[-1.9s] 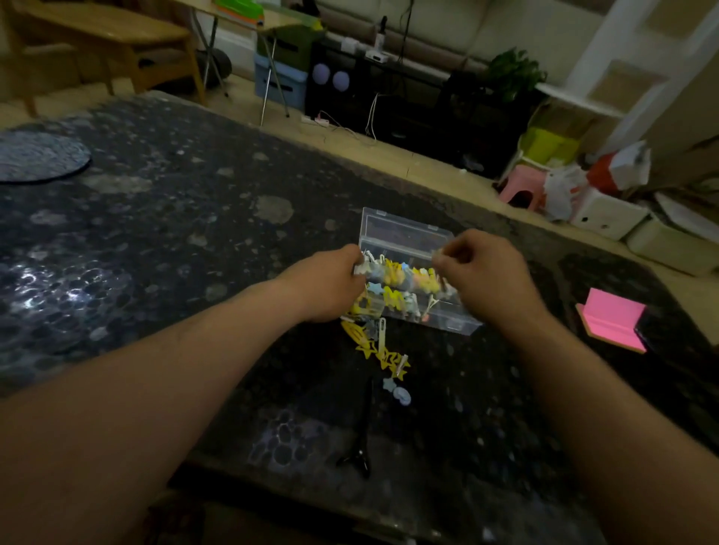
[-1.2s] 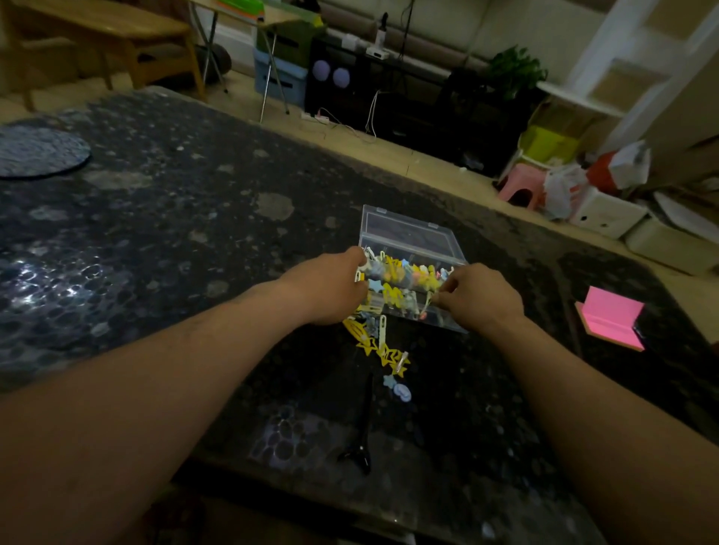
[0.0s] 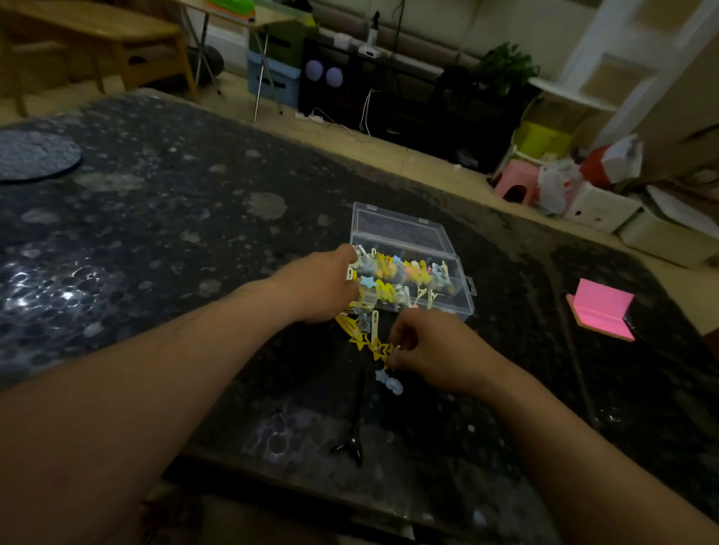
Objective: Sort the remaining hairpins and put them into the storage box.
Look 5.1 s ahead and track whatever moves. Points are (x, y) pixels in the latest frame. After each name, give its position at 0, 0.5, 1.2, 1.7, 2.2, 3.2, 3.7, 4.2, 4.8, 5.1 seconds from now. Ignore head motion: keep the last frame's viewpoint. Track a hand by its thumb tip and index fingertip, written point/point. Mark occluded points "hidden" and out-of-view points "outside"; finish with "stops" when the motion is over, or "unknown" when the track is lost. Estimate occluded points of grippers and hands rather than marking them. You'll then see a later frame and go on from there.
blue star and disc hairpin: (389, 382) (389, 382) (389, 382) (389, 382) (389, 382) (389, 382) (389, 382) (387, 381) (411, 364) hidden
yellow and white star hairpin: (391, 356) (422, 303) hidden hidden hidden hidden hidden hidden hidden hidden
yellow star hairpin: (376, 348) (376, 348) (376, 348) (377, 347) (406, 304) (442, 299) (440, 312) (440, 312) (440, 312) hidden
left hand: (356, 282)/(353, 258) (359, 283)/(352, 261) (357, 286)/(353, 260) (359, 287)/(355, 254) (358, 285)/(355, 281) (357, 285)/(355, 279) (355, 281)/(366, 258) (354, 280)/(348, 254) (391, 301)/(394, 274) (396, 288)/(400, 265)
right hand: (387, 360)/(392, 342) (425, 297)/(428, 287) (444, 284)/(446, 290) (374, 349)/(387, 339) (406, 304)/(413, 302) (449, 293)/(442, 297) (442, 296)/(439, 301) (388, 388)/(400, 375) (419, 366)/(422, 362) (447, 284)/(447, 293)

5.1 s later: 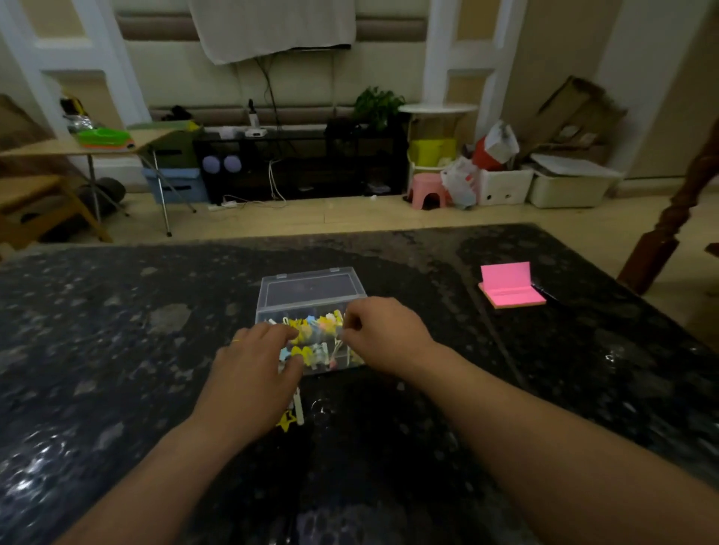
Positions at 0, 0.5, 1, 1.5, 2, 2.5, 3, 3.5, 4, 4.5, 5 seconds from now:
left hand: (297, 355)/(297, 331) (307, 360)/(308, 338) (285, 355)/(283, 335) (260, 373)/(259, 352) (259, 366)/(256, 342) (260, 375)/(260, 350) (272, 372)/(274, 335) (286, 357)/(288, 316) (267, 345)/(272, 323) (250, 339)/(260, 331) (248, 344)/(258, 336)
right hand: (348, 329)/(351, 337) (362, 328)/(362, 320) (354, 323)/(359, 326) (309, 401)/(314, 393) (295, 406)/(302, 383) (305, 400)/(309, 386) (356, 324)/(358, 311) (367, 337)/(365, 331) (326, 337)/(329, 338) (291, 406)/(289, 392) (271, 407)/(278, 399)

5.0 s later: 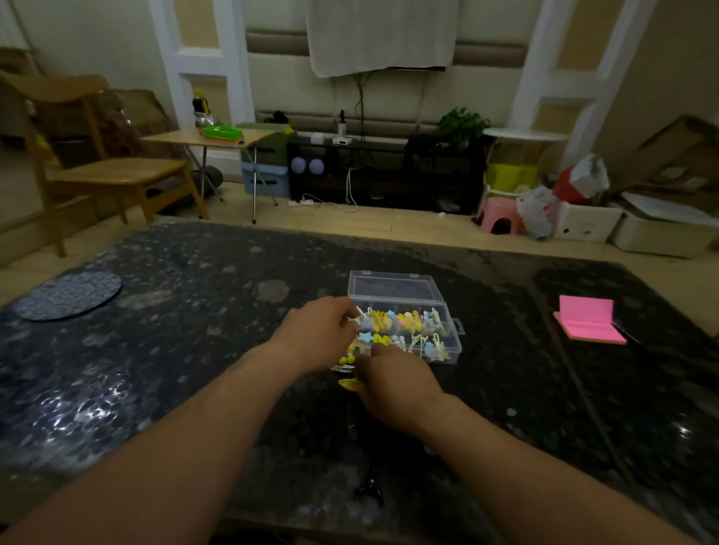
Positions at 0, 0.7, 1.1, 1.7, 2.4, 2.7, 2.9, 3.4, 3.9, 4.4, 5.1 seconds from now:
yellow snap hairpin: (355, 382) (355, 346) (436, 333) hidden hidden hidden hidden hidden hidden hidden hidden
yellow oval hairpin: (349, 385) (349, 385) (349, 385) (349, 385) (370, 352) (431, 343) (431, 343) (431, 343) (431, 343) hidden hidden
light blue hairpin: hidden (366, 372) (366, 372) (366, 372) (366, 372) (366, 372) (366, 372) (366, 372) (366, 372) (368, 374) (438, 318)
left hand: (352, 320)/(357, 316) (336, 306)/(338, 293) (360, 319)/(356, 308) (355, 323)/(352, 313) (362, 324)/(359, 315) (363, 325)/(359, 315) (363, 327)/(362, 319) (364, 329)/(362, 320) (363, 326)/(361, 317) (361, 328)/(360, 318) (357, 330)/(358, 320)
right hand: (359, 377)/(364, 372) (364, 337)/(363, 345) (440, 332)/(448, 343) (378, 360)/(375, 361) (374, 353)/(366, 345) (441, 320)/(441, 317) (445, 331)/(444, 326) (452, 340)/(449, 340) (428, 321)/(421, 324) (360, 374)/(377, 370) (435, 312)/(440, 313)

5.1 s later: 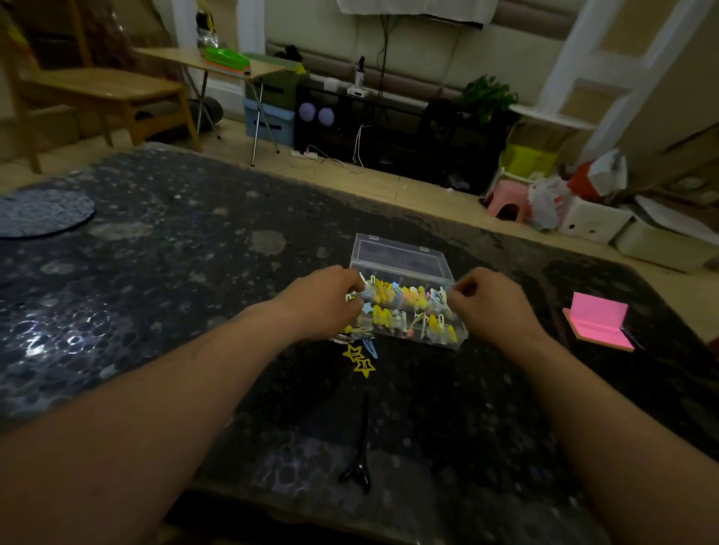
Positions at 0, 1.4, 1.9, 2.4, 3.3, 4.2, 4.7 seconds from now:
yellow star hairpin: (364, 366) (363, 366) (412, 307) (423, 316) hidden hidden hidden
yellow star hairpin: (353, 353) (353, 353) (353, 353) (353, 353) (350, 351) (417, 299) (417, 320)
right hand: (449, 292)/(454, 293) (363, 368)/(371, 360) (412, 310)/(412, 305) (425, 316)/(421, 318) (350, 350)/(368, 346) (420, 310)/(433, 327) (423, 301)/(436, 323)

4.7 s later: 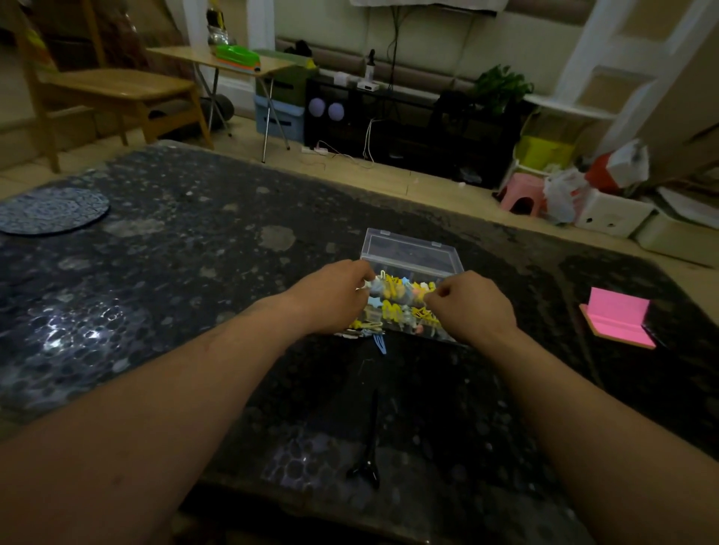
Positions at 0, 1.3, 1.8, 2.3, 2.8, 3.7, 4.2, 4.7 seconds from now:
blue snap hairpin: (380, 344) (395, 334) (438, 294) hidden hidden hidden hidden hidden
small blue star hairpin: hidden (369, 341) (369, 341) (369, 341) (373, 346) (426, 316) (421, 316) hidden
small white hairpin: (348, 335) (348, 335) (348, 335) (348, 335) (348, 335) (346, 337) (356, 347) (389, 326)
left hand: (364, 288)/(370, 275) (355, 305)/(342, 310) (352, 303)/(345, 306) (346, 328)/(342, 321) (343, 341)/(336, 335) (346, 350)/(332, 341) (349, 353)/(336, 350) (384, 327)/(384, 321)
right hand: (433, 296)/(447, 319) (405, 343)/(411, 343) (441, 302)/(451, 316) (401, 301)/(411, 319) (369, 344)/(383, 348) (429, 308)/(433, 307) (416, 291)/(415, 297) (391, 331)/(392, 329)

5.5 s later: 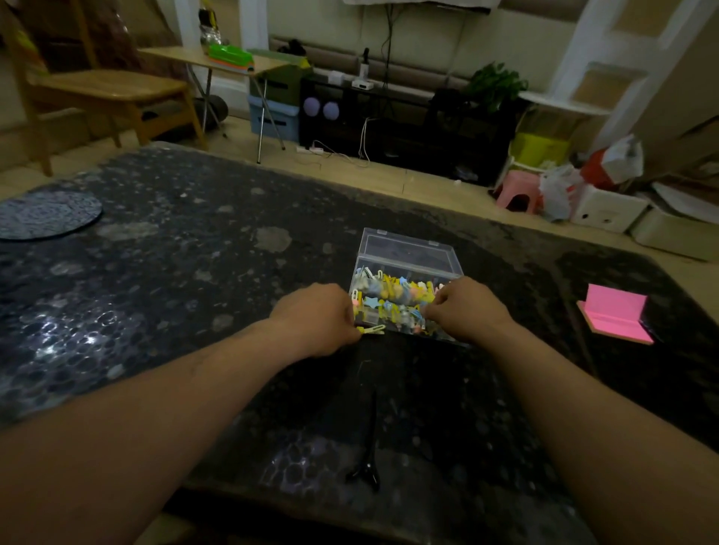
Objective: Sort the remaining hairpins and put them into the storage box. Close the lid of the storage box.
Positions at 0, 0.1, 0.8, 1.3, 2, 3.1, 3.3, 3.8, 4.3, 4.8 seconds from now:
long black hair clip: (370, 448) (370, 448) (370, 448) (370, 448) (370, 448) (392, 346) (402, 327) (422, 289) (411, 303) (414, 304)
yellow beaded hairpin: (370, 329) (371, 330) (374, 341) (400, 304) (416, 309) hidden hidden hidden hidden hidden
left hand: (358, 332)/(344, 332) (359, 332)/(347, 332) (365, 351)/(361, 342) (352, 302)/(357, 265) (355, 307)/(361, 301) (389, 316)/(386, 319) (391, 291)/(385, 297) (371, 253)/(370, 257) (367, 263)/(368, 265) (363, 275)/(346, 257)
right hand: (425, 311)/(435, 323) (426, 310)/(437, 325) (375, 358)/(378, 350) (400, 306)/(403, 305) (422, 306)/(423, 312) (383, 324)/(385, 330) (393, 299)/(394, 305) (436, 293)/(435, 287) (423, 301)/(430, 294) (475, 282)/(475, 288)

